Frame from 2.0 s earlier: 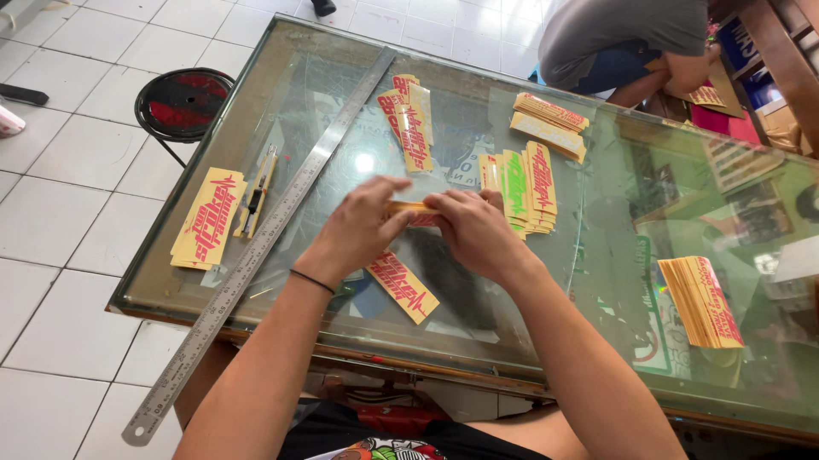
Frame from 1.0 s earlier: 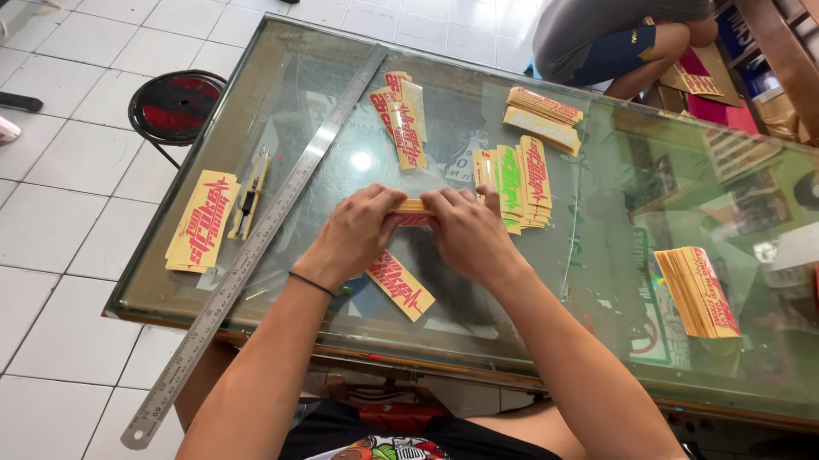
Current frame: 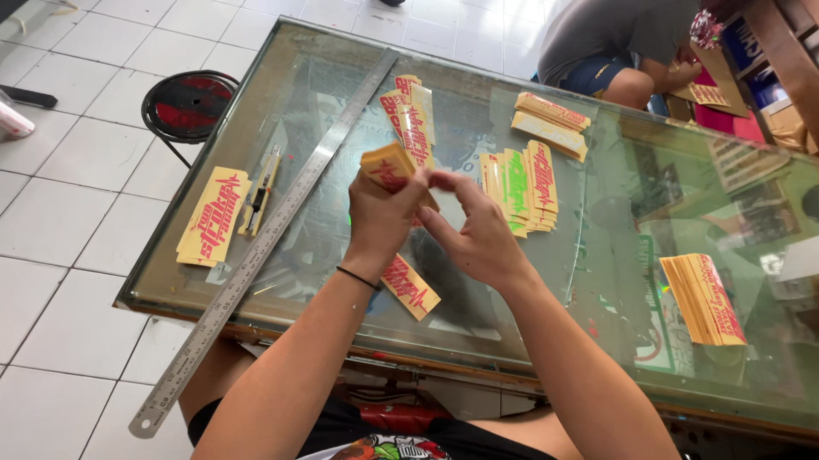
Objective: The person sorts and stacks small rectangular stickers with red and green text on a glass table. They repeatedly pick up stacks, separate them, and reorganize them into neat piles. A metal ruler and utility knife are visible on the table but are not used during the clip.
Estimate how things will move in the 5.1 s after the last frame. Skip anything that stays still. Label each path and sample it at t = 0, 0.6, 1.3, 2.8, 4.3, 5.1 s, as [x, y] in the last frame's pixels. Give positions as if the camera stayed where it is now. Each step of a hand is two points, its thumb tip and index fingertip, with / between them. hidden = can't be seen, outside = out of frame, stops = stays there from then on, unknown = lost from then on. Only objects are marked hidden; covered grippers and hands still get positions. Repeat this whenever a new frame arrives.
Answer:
thick stack of red-text stickers: [394, 174] [346, 214] [306, 217] [416, 220] [385, 191] [407, 203]
loose red-text sticker: [408, 285] [408, 285] [386, 283] hidden hidden hidden
left hand: [428, 177]/[408, 172] [352, 174]/[360, 177] [263, 182]/[309, 172] [434, 241]/[431, 238] [423, 199]/[387, 173] [429, 216]/[408, 181]
right hand: [418, 214]/[428, 175] [387, 243]/[387, 224] [405, 309]/[418, 283] [430, 216]/[422, 196] [423, 244]/[423, 201] [394, 256]/[407, 183]

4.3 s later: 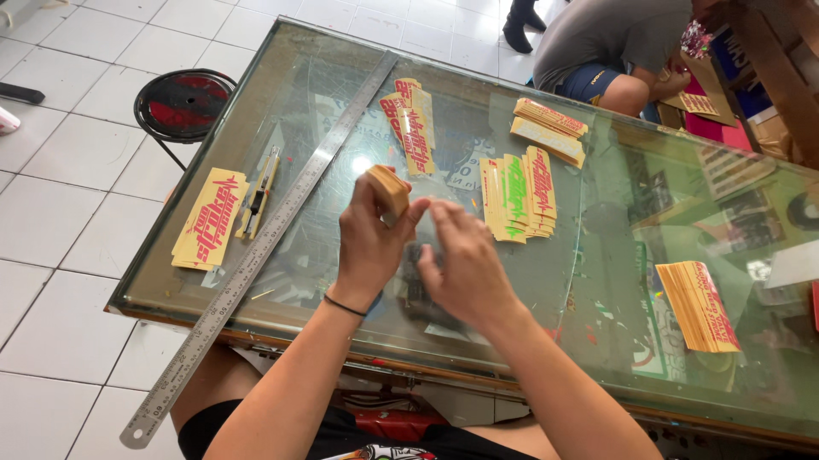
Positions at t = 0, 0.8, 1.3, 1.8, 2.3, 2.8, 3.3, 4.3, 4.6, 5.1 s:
thick stack of red-text stickers: [389, 194] [412, 207] [422, 230] [433, 217] stops
small pile of red-text stickers: [210, 218] [210, 218] [210, 218] [210, 218] [212, 219] [211, 209] [213, 205] [185, 209] [170, 204] [328, 224]
left hand: [428, 203]/[391, 175] [433, 219]/[412, 184] [448, 235]/[425, 201] [419, 235]/[355, 181] [237, 255]/[181, 218] [203, 246]/[178, 238] [193, 247]/[178, 238] [183, 246]/[151, 223] [170, 241]/[161, 244] [349, 262]/[339, 235]
right hand: [427, 248]/[427, 204] [400, 260]/[414, 186] [421, 286]/[426, 221] [430, 254]/[443, 223] [423, 251]/[446, 211] [426, 253]/[445, 212] [428, 254]/[446, 215] [433, 247]/[442, 215] [433, 246]/[441, 215] [404, 276]/[397, 218]

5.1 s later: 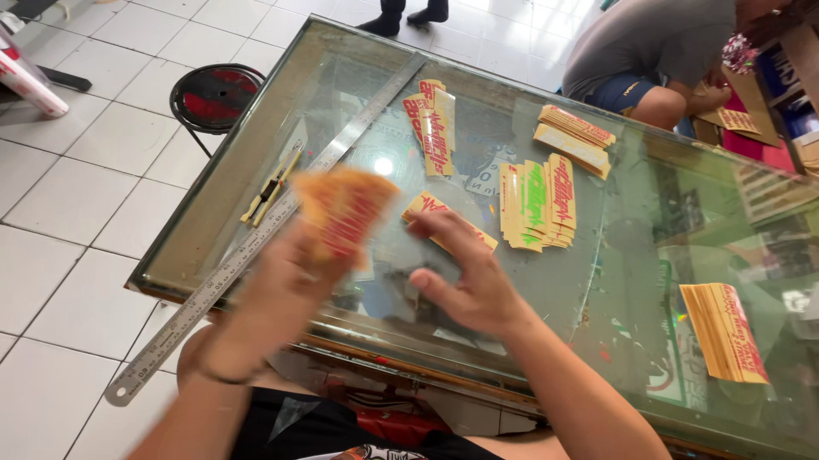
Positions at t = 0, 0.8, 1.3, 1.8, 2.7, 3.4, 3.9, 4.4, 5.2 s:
small pile of red-text stickers: [343, 217] [349, 234] [399, 277] [401, 279] [342, 243] [375, 265] [331, 249] [339, 253] [332, 255]
left hand: [361, 257]/[354, 230] [370, 211]/[372, 201] [420, 266]/[431, 274] [432, 293]/[433, 309] [351, 261]/[363, 241] [378, 288]/[392, 267] [339, 271]/[343, 247] [350, 275]/[354, 254] [343, 277]/[346, 255]
right hand: [414, 274]/[411, 216] [384, 304]/[413, 217] [383, 314]/[389, 240] [422, 254]/[423, 232] [425, 251]/[432, 274] [395, 280]/[402, 276] [412, 265]/[427, 284] [408, 266]/[431, 282] [405, 279]/[430, 284]

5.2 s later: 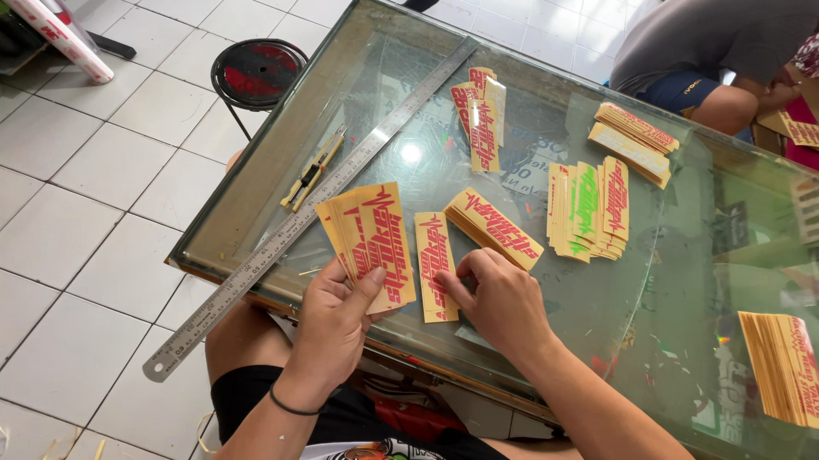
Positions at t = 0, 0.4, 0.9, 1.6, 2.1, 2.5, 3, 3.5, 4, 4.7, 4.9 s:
small pile of red-text stickers: [371, 247] [412, 270] [372, 246] [371, 251] [390, 261] [381, 256] [384, 255] [380, 254] [392, 259] [341, 238] [359, 246]
left hand: [381, 272]/[384, 247] [412, 296]/[425, 271] [385, 270]/[388, 247] [384, 276]/[393, 249] [402, 285]/[405, 260] [392, 282]/[399, 263] [396, 283]/[401, 260] [389, 274]/[399, 254] [408, 284]/[413, 263] [363, 254]/[371, 243] [377, 266]/[389, 258]
right hand: [441, 276]/[467, 283] [436, 285]/[443, 280] [442, 272]/[462, 280] [450, 268]/[468, 287] [439, 274]/[470, 292] [455, 265]/[478, 291] [442, 269]/[475, 294] [462, 262]/[478, 286] [435, 289]/[443, 285] [473, 265]/[464, 259] [476, 262]/[466, 255]

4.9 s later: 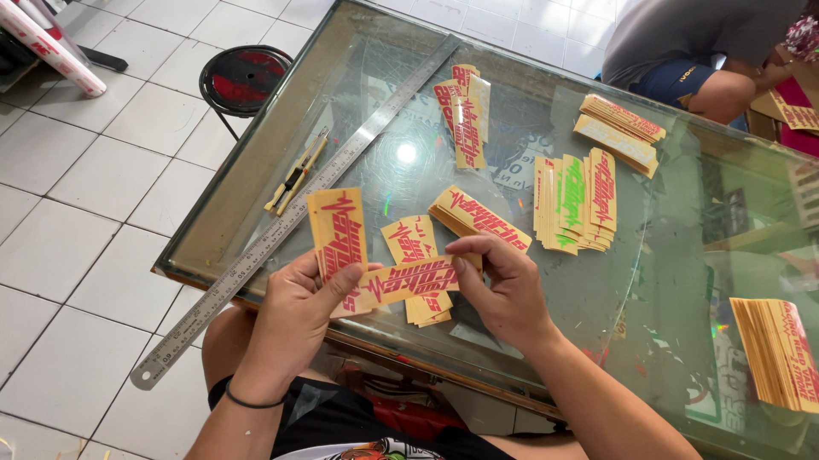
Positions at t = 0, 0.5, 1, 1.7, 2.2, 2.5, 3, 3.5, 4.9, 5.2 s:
small pile of red-text stickers: [340, 249] [313, 225] [353, 248] [364, 257] [381, 254] [430, 260] [418, 274] stops
left hand: [358, 268]/[372, 259] [337, 244]/[345, 248] [368, 262]/[377, 254] [370, 282]/[391, 263] [383, 280]/[384, 280] [427, 281]/[423, 287] [418, 287]/[397, 258] [377, 259]/[367, 235] [376, 265]/[370, 243] [375, 265]/[369, 243]
right hand: [459, 260]/[449, 254] [437, 276]/[424, 264] [437, 271]/[444, 257] [470, 247]/[469, 255] [441, 258]/[457, 271] [441, 261]/[447, 270] [431, 275]/[432, 267] [583, 198]/[610, 188] [598, 217]/[611, 214] [602, 220]/[614, 215]

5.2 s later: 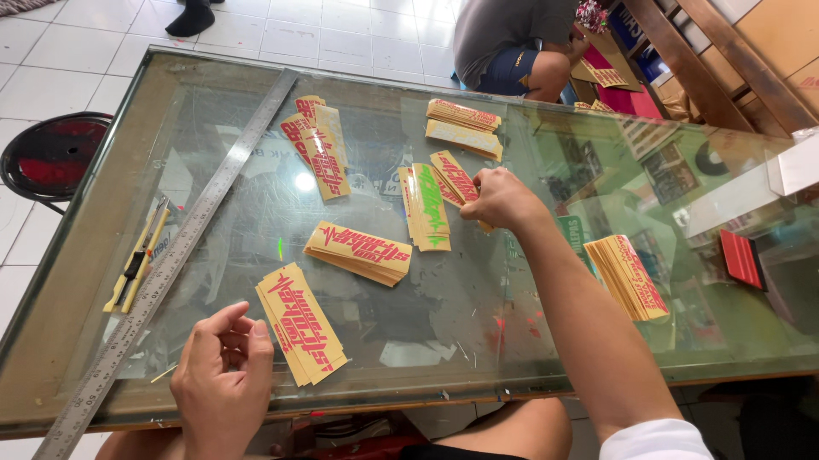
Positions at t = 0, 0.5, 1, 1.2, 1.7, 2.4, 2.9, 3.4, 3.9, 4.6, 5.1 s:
thick stack of red-text stickers: [358, 253] [358, 253] [358, 253] [358, 253] [358, 253] [358, 253] [349, 244] [344, 236] stops
thin stack of red-text stickers: [458, 187] [464, 194] [484, 187] [486, 190] [458, 189] [263, 396] [232, 395] [251, 340] [247, 283] [250, 292] [276, 342]
left hand: [256, 329]/[242, 308] [259, 331]/[246, 311] [481, 358]/[467, 315] [494, 303]/[465, 263] [459, 322]/[431, 284] [293, 381]/[305, 349] [252, 377]/[270, 344] [256, 333]/[275, 304] [249, 277]/[256, 249] [169, 259]/[222, 247] [282, 325]/[306, 371]
right hand: [467, 212]/[477, 203] [469, 215]/[482, 195] [498, 210]/[506, 207] [497, 215]/[506, 208] [465, 216]/[466, 221] outside/[227, 374] [359, 266]/[358, 212] [300, 305]/[296, 260] [282, 320]/[290, 330] [295, 333]/[291, 275] [328, 308]/[286, 279]

